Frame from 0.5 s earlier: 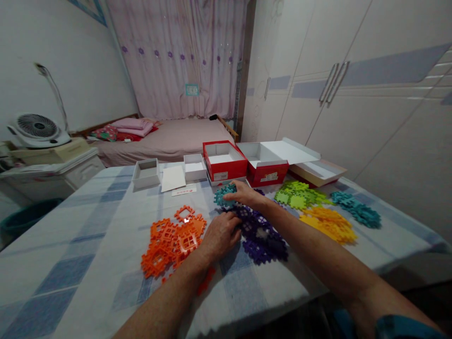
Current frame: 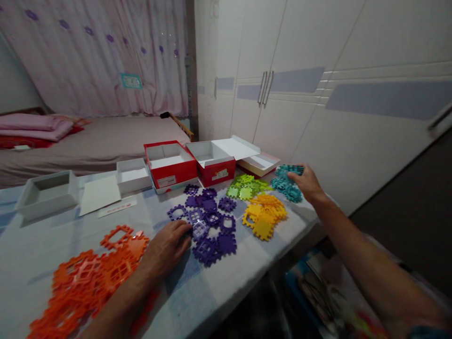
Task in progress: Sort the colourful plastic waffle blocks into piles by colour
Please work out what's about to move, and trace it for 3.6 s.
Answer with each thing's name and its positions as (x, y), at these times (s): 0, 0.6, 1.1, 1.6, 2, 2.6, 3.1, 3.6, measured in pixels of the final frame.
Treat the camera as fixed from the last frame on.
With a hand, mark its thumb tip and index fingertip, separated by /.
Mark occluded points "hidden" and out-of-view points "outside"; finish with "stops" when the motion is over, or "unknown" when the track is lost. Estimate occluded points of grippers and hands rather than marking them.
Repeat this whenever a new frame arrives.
small bunch of teal waffle blocks: (290, 172) (290, 183) hidden hidden hidden hidden hidden hidden
pile of purple waffle blocks: (208, 224) (208, 224) (208, 225) (196, 211) (199, 209) (191, 205) (189, 210) (192, 205)
pile of orange waffle blocks: (97, 281) (97, 281) (97, 281) (97, 281) (97, 281) (97, 281) (98, 290) (105, 288)
left hand: (189, 237)/(193, 230) (189, 237)/(193, 229) (192, 237)/(193, 229) (194, 236)/(189, 212) (193, 239)/(196, 224) (138, 232)/(145, 220) (93, 193)/(102, 187) outside/(77, 280)
right hand: (287, 173)/(291, 167) (289, 180)/(290, 177) (228, 268)/(226, 229) (201, 219)/(197, 201) (212, 218)/(214, 204) (183, 232)/(180, 212) outside (157, 249)/(147, 234)

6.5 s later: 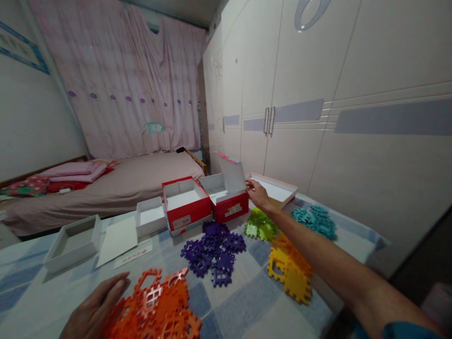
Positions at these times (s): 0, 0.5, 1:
red shoebox's hinged lid: (232, 174) (221, 185) (221, 185)
right hand: (249, 192)/(244, 182) (258, 198)/(255, 189) (278, 201)/(277, 202)

